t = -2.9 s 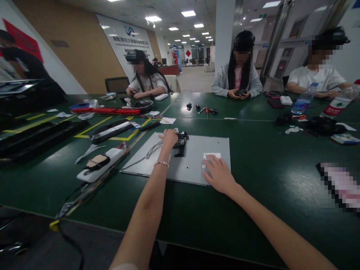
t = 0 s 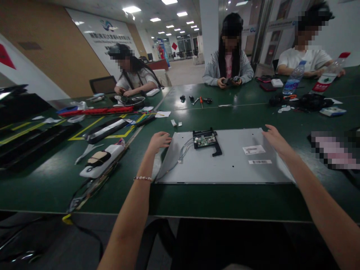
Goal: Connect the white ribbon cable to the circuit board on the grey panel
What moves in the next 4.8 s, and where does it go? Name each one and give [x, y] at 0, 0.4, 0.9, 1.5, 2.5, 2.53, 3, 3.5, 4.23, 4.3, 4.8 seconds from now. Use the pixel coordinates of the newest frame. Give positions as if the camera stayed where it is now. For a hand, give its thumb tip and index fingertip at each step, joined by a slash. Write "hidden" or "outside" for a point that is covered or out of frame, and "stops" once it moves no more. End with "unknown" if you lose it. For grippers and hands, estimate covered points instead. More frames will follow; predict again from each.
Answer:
grey metal panel: [220, 155] [224, 156] [238, 158] stops
circuit board in black bracket: [205, 140] [205, 140] [205, 140] [205, 140] [224, 142] [224, 142] [231, 147] [232, 149] stops
left hand: [170, 134]/[171, 135] [174, 136]/[176, 136] [177, 136]/[179, 137] [179, 137]/[182, 138] [182, 137]/[184, 139] [182, 137]/[184, 139] [201, 142]/[204, 136] [214, 165]/[217, 144] [213, 166]/[218, 145] [213, 166]/[218, 146] [179, 127]/[180, 121]
right hand: [262, 132]/[264, 124] [260, 139]/[264, 125] [260, 140]/[265, 130] [262, 140]/[265, 132] [233, 152]/[227, 142] [234, 152]/[228, 143] [241, 151]/[238, 149] [244, 154]/[242, 152] [239, 155]/[235, 138] stops

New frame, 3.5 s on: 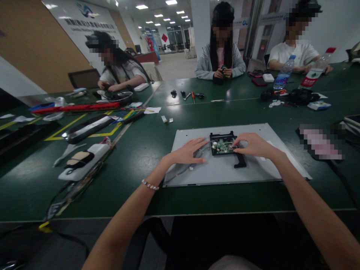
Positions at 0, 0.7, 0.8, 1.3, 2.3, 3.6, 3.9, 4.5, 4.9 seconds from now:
small white ribbon strip: [166, 119] [166, 119] [166, 119] [167, 120] [179, 122] [212, 135] [212, 135] [205, 138] [205, 137]
left hand: [206, 163]/[209, 141] [205, 163]/[210, 142] [205, 163]/[210, 143] [170, 124]/[170, 118] [180, 123]/[182, 123] [211, 137]/[211, 133] [211, 138]/[211, 135] [210, 146]/[212, 146] [210, 146]/[212, 146]
right hand: [235, 150]/[234, 148] [230, 151]/[227, 135] [231, 151]/[227, 135] [231, 151]/[227, 135] [231, 151]/[227, 136] [215, 137]/[214, 135] [216, 137]/[215, 136] [230, 132]/[225, 133] [229, 134]/[224, 135]

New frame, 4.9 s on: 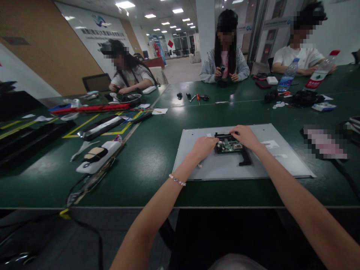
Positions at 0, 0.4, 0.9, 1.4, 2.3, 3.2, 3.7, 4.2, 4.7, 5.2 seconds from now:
grey metal panel: [235, 151] [235, 151] [235, 151] [235, 151] [235, 151] [235, 151] [235, 151] [235, 151] [229, 151] [203, 145]
circuit board in black bracket: [229, 144] [229, 144] [229, 144] [228, 145] [228, 144] [228, 144] [228, 144] [228, 144] [228, 144] [202, 141]
small white ribbon strip: [210, 135] [209, 134] [214, 136] [219, 133] [210, 141] [210, 145] [210, 147] [206, 149] stops
left hand: [214, 144]/[216, 144] [214, 143]/[216, 142] [212, 137]/[213, 136] [213, 137]/[213, 135] [205, 133]/[207, 135] [210, 149]/[209, 144] [214, 153]/[210, 141] [208, 134]/[206, 128] [201, 130]/[201, 128] [208, 135]/[208, 137]
right hand: [233, 133]/[228, 134] [231, 134]/[228, 135] [232, 134]/[228, 135] [223, 136]/[218, 130] [217, 145]/[212, 147] [214, 154]/[215, 159] [230, 132]/[228, 135] [268, 153]/[261, 140] [262, 158]/[257, 145] [233, 151]/[232, 140]

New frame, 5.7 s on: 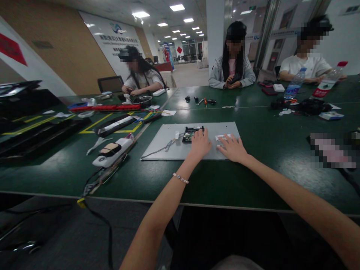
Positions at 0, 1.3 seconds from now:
circuit board in black bracket: [191, 136] [184, 130]
small white ribbon strip: [177, 136] [171, 131]
left hand: [210, 141]/[207, 130] [169, 134]/[169, 136]

